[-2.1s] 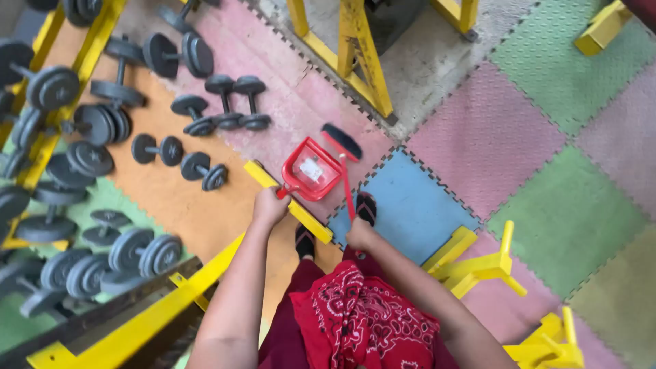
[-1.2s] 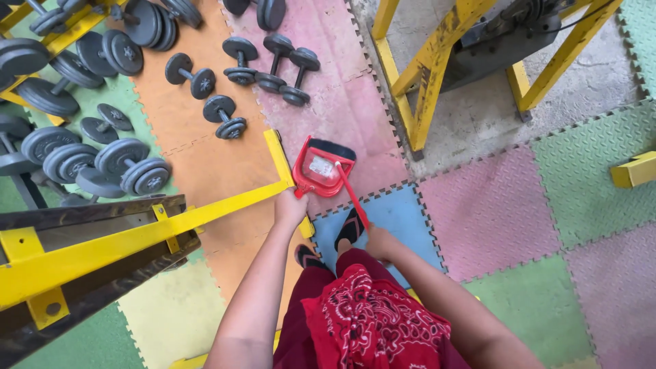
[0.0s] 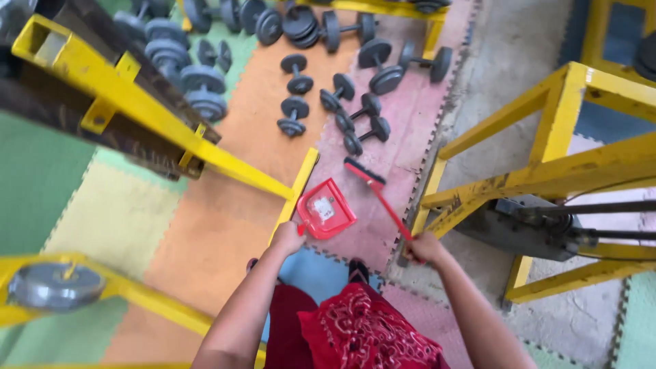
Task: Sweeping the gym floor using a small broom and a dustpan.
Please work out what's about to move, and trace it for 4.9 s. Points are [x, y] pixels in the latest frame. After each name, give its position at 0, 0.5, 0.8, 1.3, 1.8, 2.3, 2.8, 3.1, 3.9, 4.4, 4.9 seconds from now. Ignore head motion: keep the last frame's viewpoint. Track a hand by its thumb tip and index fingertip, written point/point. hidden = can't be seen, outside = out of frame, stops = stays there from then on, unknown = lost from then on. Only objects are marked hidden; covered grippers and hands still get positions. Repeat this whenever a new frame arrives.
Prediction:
red long-handled dustpan: [325, 210] [320, 234] [317, 232] [316, 233] [315, 234] [315, 233] [310, 241] [306, 260] [246, 362] [199, 368] [170, 347]
small red broom with black bristles: [382, 200] [365, 212] [355, 229] [342, 234] [381, 197] [364, 214] [339, 242] [338, 259] [242, 356] [214, 355] [199, 329]
left hand: [305, 236]/[300, 233] [312, 254]/[305, 257] [311, 251]/[304, 257] [310, 257]/[303, 261] [310, 256]/[303, 260] [310, 253]/[304, 258] [312, 266]/[307, 268] [298, 303]/[296, 300] outside outside outside
right hand: [407, 245]/[407, 252] [376, 261]/[379, 263] [404, 255]/[399, 254] [377, 273]/[375, 270] [406, 241]/[406, 239] [419, 244]/[412, 241] [383, 276]/[382, 278] [389, 287]/[385, 285] [298, 362]/[292, 343] [271, 366]/[268, 342] [255, 339]/[254, 323]

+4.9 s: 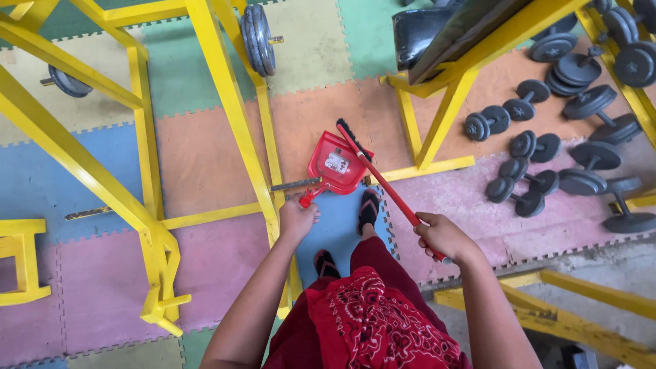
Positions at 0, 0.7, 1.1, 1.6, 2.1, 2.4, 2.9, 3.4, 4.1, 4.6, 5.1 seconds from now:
red long-handled dustpan: [337, 165] [361, 93] [360, 64] [345, 23] outside outside outside outside outside outside outside
small red broom with black bristles: [380, 179] [401, 86] [403, 50] [378, 5] outside outside outside outside outside outside outside
left hand: [314, 204]/[311, 196] [344, 127]/[333, 123] [341, 96]/[330, 94] [327, 51]/[319, 50] [311, 10]/[309, 9] outside outside outside outside outside outside
right hand: [418, 229]/[411, 218] [434, 110]/[428, 113] [432, 77]/[425, 87] [394, 35]/[397, 47] [387, 0]/[385, 3] [377, 47]/[377, 42] [384, 11]/[381, 17] [376, 33]/[377, 35] outside outside [390, 8]/[388, 6]

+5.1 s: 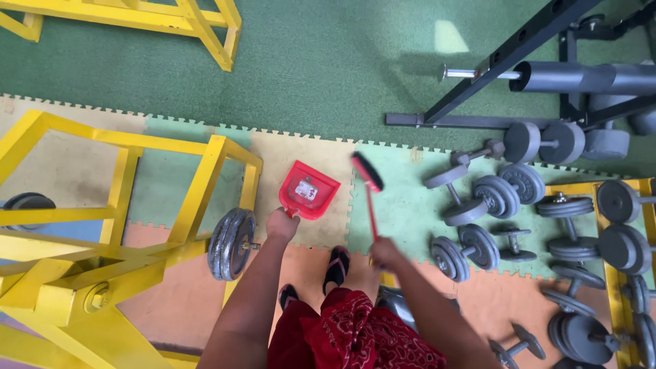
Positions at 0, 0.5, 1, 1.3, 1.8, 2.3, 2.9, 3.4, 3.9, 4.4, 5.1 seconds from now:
red long-handled dustpan: [308, 191] [304, 185] [299, 160] [294, 151] [294, 107] [316, 81] [325, 54] [314, 25] [304, 9] [302, 8] [302, 2]
small red broom with black bristles: [370, 198] [382, 186] [357, 174] [308, 157] [364, 108] [379, 79] [355, 71] [404, 35] [332, 28] [375, 31] outside
left hand: [297, 217]/[288, 212] [289, 209]/[284, 204] [288, 178]/[282, 177] [280, 158]/[276, 156] [278, 120]/[273, 118] [306, 73]/[297, 74] [320, 54]/[311, 55] [292, 21]/[290, 22] [287, 12]/[283, 12] [285, 15]/[281, 16] outside
right hand: [379, 261]/[377, 257] [411, 233]/[408, 222] [357, 229]/[356, 225] [334, 207]/[336, 199] [367, 150]/[369, 151] [406, 124]/[403, 121] [369, 116]/[365, 114] [399, 74]/[403, 73] [338, 76]/[338, 74] [353, 70]/[355, 69] [370, 45]/[371, 43]

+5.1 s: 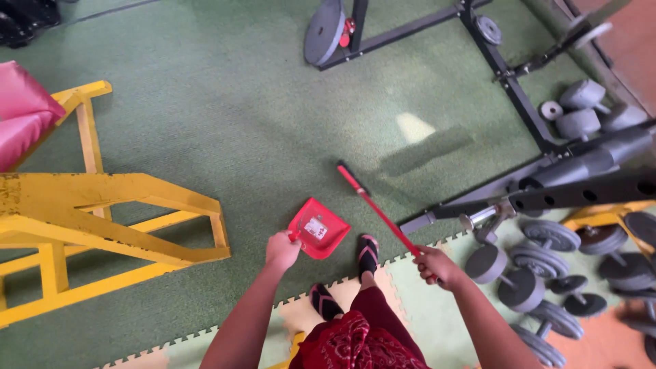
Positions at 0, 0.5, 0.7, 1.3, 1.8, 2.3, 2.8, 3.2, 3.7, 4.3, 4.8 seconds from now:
red long-handled dustpan: [317, 230] [332, 187] [335, 183] [332, 179] [332, 179] [327, 177] [306, 178] [278, 162] [278, 161] [281, 160] [303, 139]
small red broom with black bristles: [376, 208] [371, 183] [367, 194] [396, 138] [381, 163] [375, 161] [356, 165] [338, 163] [332, 160] [315, 174] [402, 130]
left hand: [298, 240]/[294, 235] [322, 201]/[315, 201] [323, 192]/[316, 192] [322, 196]/[314, 193] [321, 195]/[314, 193] [318, 192]/[313, 192] [286, 185]/[281, 180] [265, 177]/[259, 172] [266, 175]/[259, 170] [267, 174]/[259, 171] [299, 151]/[293, 147]
right hand: [415, 260]/[409, 248] [375, 236]/[371, 225] [400, 238]/[390, 225] [401, 174]/[404, 174] [440, 189]/[435, 189] [384, 207]/[383, 203] [403, 209]/[395, 200] [337, 209]/[337, 210] [356, 205]/[355, 196] [340, 224]/[338, 212] [413, 176]/[415, 173]

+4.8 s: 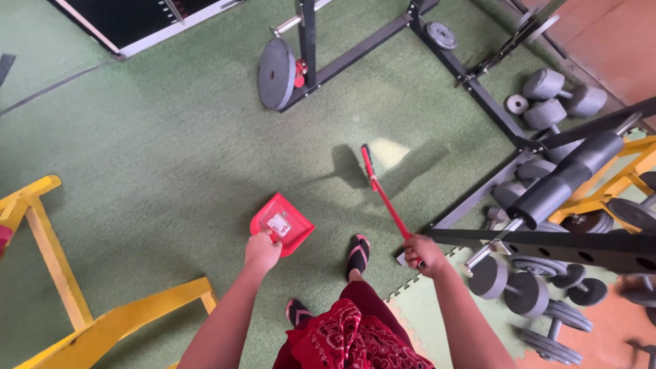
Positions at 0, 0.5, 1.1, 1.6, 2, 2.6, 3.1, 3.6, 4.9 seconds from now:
red long-handled dustpan: [280, 225] [346, 174] [352, 168] [343, 160] [336, 152] [303, 114] [300, 111] [299, 111] [346, 86]
small red broom with black bristles: [381, 194] [453, 155] [397, 172] [412, 159] [382, 162] [370, 129] [340, 110] [317, 130] [381, 96]
left hand: [279, 241]/[272, 235] [323, 194]/[320, 188] [325, 189]/[321, 182] [329, 177]/[322, 172] [315, 166]/[312, 159] [290, 128]/[286, 126] [289, 122]/[283, 117] [288, 121]/[282, 116] [337, 101]/[330, 103]
right hand: [404, 243]/[405, 238] [460, 193]/[461, 194] [444, 221]/[434, 211] [410, 206]/[412, 205] [427, 204]/[419, 196] [355, 175]/[359, 176] [363, 168]/[365, 162] [318, 175]/[322, 166] [407, 143]/[403, 136]

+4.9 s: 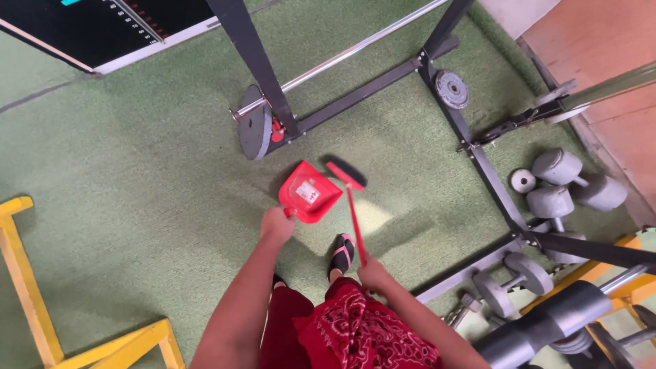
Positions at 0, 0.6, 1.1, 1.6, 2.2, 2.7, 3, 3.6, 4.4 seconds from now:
red long-handled dustpan: [309, 193] [307, 191] [307, 193] [306, 192] [268, 201] [208, 215] [205, 218] [297, 194] [358, 170]
small red broom with black bristles: [351, 200] [409, 154] [351, 192] [354, 172] [358, 165] [261, 219] [257, 224] [383, 188] [398, 188]
left hand: [294, 213]/[287, 211] [294, 210]/[289, 208] [294, 210]/[290, 209] [293, 214]/[287, 211] [232, 245]/[228, 234] [194, 241]/[191, 236] [184, 245]/[185, 234] [271, 220]/[268, 211] [344, 185]/[335, 183]
right hand: [366, 268]/[367, 249] [410, 206]/[410, 201] [396, 238]/[390, 225] [367, 226]/[364, 217] [395, 203]/[392, 197] [275, 279]/[276, 265] [300, 273]/[299, 271] [409, 225]/[407, 228] [438, 234]/[429, 224]

